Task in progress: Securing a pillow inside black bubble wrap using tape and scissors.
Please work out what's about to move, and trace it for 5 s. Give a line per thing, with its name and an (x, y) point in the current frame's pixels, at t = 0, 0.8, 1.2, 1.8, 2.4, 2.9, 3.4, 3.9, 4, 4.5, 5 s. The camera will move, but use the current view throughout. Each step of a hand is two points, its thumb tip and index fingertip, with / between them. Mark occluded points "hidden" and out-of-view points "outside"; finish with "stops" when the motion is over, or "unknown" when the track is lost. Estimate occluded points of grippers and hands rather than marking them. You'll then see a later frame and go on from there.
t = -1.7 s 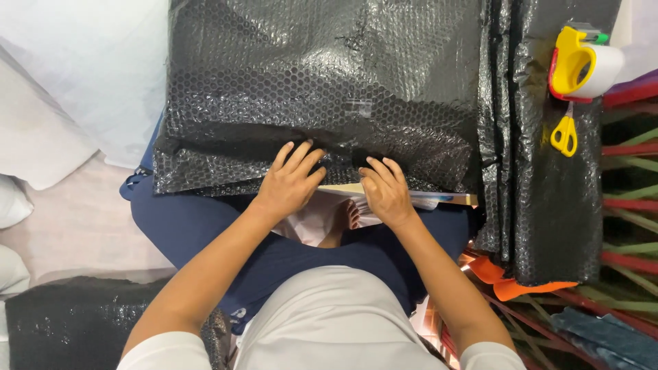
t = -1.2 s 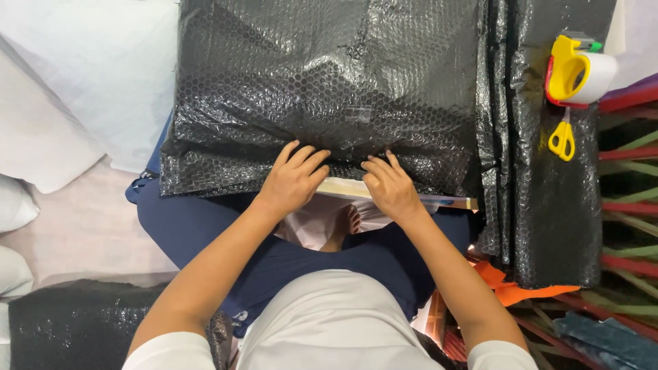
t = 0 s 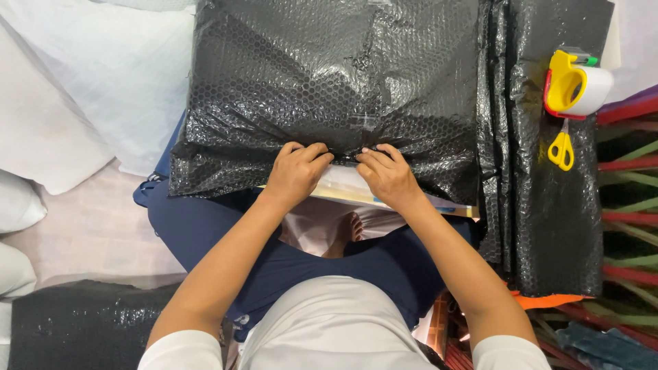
pillow wrapped in black bubble wrap: (334, 72) (331, 69) (331, 67) (329, 69) (325, 70) (321, 74) (314, 72) (312, 71) stops
left hand: (327, 161)/(330, 158) (328, 154)/(327, 153) (328, 149)/(328, 149) (328, 150)/(327, 149) (327, 147)/(325, 146) (325, 143)/(323, 145) (320, 140)/(319, 146) (319, 139)/(318, 145) (319, 139)/(318, 146) (322, 149)/(323, 141) (324, 149)/(322, 139)
right hand: (360, 162)/(361, 166) (356, 153)/(359, 154) (353, 156)/(359, 154) (354, 153)/(360, 148) (356, 154)/(363, 152) (344, 170)/(347, 170) (340, 152)/(342, 150) (339, 150)/(343, 148) (339, 148)/(343, 148) (335, 144)/(341, 144) (333, 144)/(339, 140)

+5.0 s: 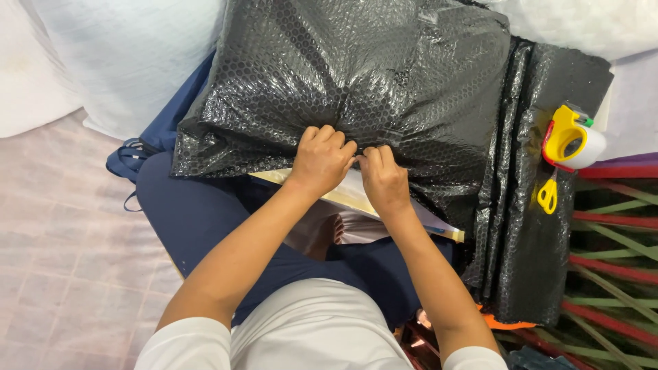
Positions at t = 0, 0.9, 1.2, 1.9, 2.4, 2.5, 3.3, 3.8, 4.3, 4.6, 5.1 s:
pillow wrapped in black bubble wrap: (356, 74) (370, 72) (374, 80) (381, 74) (379, 76) (386, 76) (395, 81) (392, 73) stops
yellow and red tape dispenser: (573, 139) (573, 139) (573, 139) (573, 139) (573, 139) (573, 139) (573, 139) (573, 139) (578, 142) (567, 136) (491, 185)
left hand: (348, 158)/(350, 148) (350, 160)/(349, 152) (359, 164)/(347, 156) (366, 159)/(351, 151) (356, 160)/(352, 153) (374, 170)/(376, 159) (428, 203)/(442, 198) (427, 201)/(439, 196) (449, 196)/(456, 186) (435, 178)/(439, 174) (489, 190)/(472, 157)
right hand: (359, 155)/(366, 153) (399, 143)/(417, 157) (392, 180)/(403, 180) (461, 211)/(458, 203) (465, 222)/(461, 213) (463, 223)/(459, 213) (476, 217)/(478, 207) (473, 216)/(479, 203) (557, 157)/(592, 160) (544, 147)/(567, 154) (457, 215)/(493, 202)

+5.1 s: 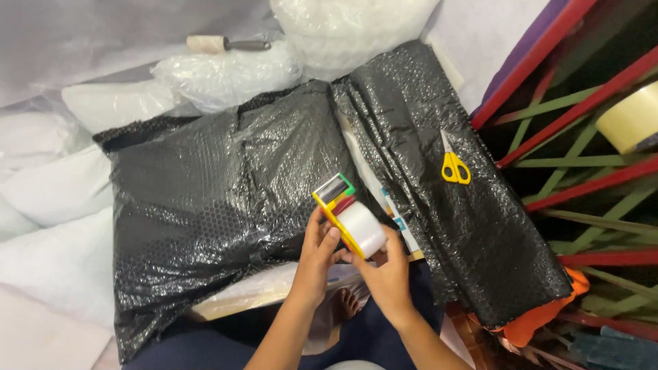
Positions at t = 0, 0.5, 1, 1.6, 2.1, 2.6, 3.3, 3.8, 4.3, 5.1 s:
yellow and red tape dispenser: (351, 218) (339, 271) (333, 286) (326, 286) (321, 289) (325, 290) (320, 299) (324, 309) (321, 316) (314, 274)
yellow-handled scissors: (452, 162) (452, 162) (452, 162) (452, 162) (452, 162) (452, 162) (452, 162) (452, 162) (452, 162) (468, 144)
left hand: (335, 232)/(326, 205) (344, 264)/(334, 238) (333, 270)/(332, 250) (324, 269)/(326, 250) (318, 274)/(326, 254) (332, 274)/(328, 260) (331, 295)/(319, 258) (327, 307)/(335, 276) (320, 315)/(332, 278) (321, 268)/(313, 228)
right hand: (348, 259)/(371, 226) (360, 244)/(360, 222) (346, 259)/(347, 255) (340, 255)/(342, 257) (339, 248)/(340, 250) (344, 246)/(345, 249) (340, 254)/(344, 257) (338, 266)/(338, 259) (337, 269)/(329, 254) (471, 154)/(485, 155)

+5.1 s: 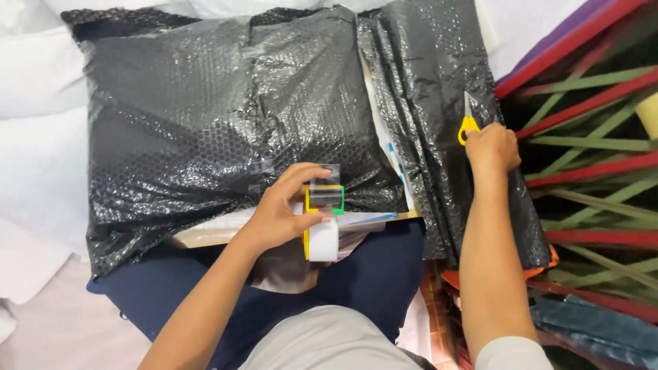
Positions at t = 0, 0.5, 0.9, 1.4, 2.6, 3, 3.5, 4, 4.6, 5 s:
yellow and red tape dispenser: (323, 221) (299, 238) (285, 246) (282, 250) (278, 251) (282, 240) (352, 196) (401, 182) (404, 177) (409, 184)
yellow-handled scissors: (469, 123) (474, 115) (378, 213) (362, 214) (348, 210) (347, 211) (470, 135) (503, 134) stops
small piece of clear tape: hidden hidden hidden hidden hidden (311, 174) (345, 127) (397, 114) (393, 112) (415, 119)
left hand: (329, 217)/(329, 174) (317, 231)/(317, 185) (305, 238)/(311, 191) (302, 243)/(315, 197) (300, 243)/(312, 195) (303, 231)/(310, 174) (359, 184)/(348, 123) (400, 170)/(396, 110) (402, 166)/(393, 108) (410, 178)/(413, 118)
right hand: (470, 133)/(481, 137) (475, 134)/(490, 128) (387, 234)/(388, 216) (376, 233)/(379, 216) (372, 212)/(373, 212) (374, 222)/(374, 207) (469, 150)/(480, 145) (396, 150)/(405, 134) (420, 153)/(408, 143) (433, 141)/(416, 141)

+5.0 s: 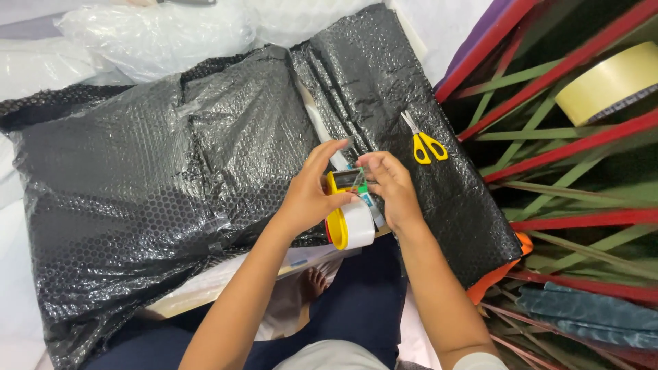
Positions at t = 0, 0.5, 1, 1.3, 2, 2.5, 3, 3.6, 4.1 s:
yellow and red tape dispenser: (350, 211) (337, 205) (338, 213) (339, 213) (356, 186) (395, 81) (396, 79) (393, 94) (393, 94)
small piece of clear tape: (347, 143) (318, 144) (323, 156) (323, 156) (298, 143) (296, 162) (297, 171) (308, 251) (297, 273)
left hand: (358, 199)/(345, 142) (336, 183)/(316, 142) (334, 199)/(325, 155) (325, 195)/(320, 156) (305, 172)/(299, 141) (297, 179)/(297, 156) (294, 186)/(296, 166) (274, 256)/(295, 255) (266, 267)/(292, 273)
right hand: (374, 157)/(360, 159) (329, 236)/(349, 190) (336, 248)/(342, 201) (337, 245)/(347, 197) (353, 208)/(369, 191) (386, 87)/(407, 81) (401, 86)/(423, 71) (303, 256)/(297, 260) (294, 278)/(293, 274)

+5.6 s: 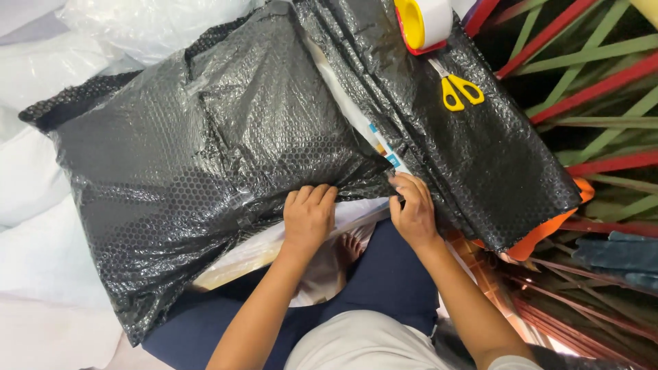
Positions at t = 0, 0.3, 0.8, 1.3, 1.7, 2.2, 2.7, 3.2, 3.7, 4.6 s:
pillow wrapped in black bubble wrap: (206, 154) (220, 161) (225, 165) (224, 154) (220, 155) (223, 157) (223, 148) (224, 143) (212, 148) (225, 133)
small piece of clear tape: (392, 177) (389, 179) (383, 180) (383, 187) (385, 176) (378, 163) (376, 162) (365, 143) (350, 149) (363, 168)
left hand: (333, 196)/(337, 189) (329, 201)/(333, 190) (336, 203)/(341, 190) (344, 185)/(350, 176) (349, 198)/(350, 184) (347, 190)/(341, 182) (337, 156)/(340, 135) (352, 174)/(338, 149) (335, 166)/(330, 170) (356, 204)/(327, 180)
right hand: (394, 187)/(397, 188) (379, 189)/(396, 180) (380, 181)/(387, 182) (377, 188)/(388, 191) (376, 175)/(389, 166) (361, 156)/(383, 151) (361, 154)/(380, 153) (350, 139)/(375, 135) (336, 147)/(358, 134) (350, 172)/(380, 157)

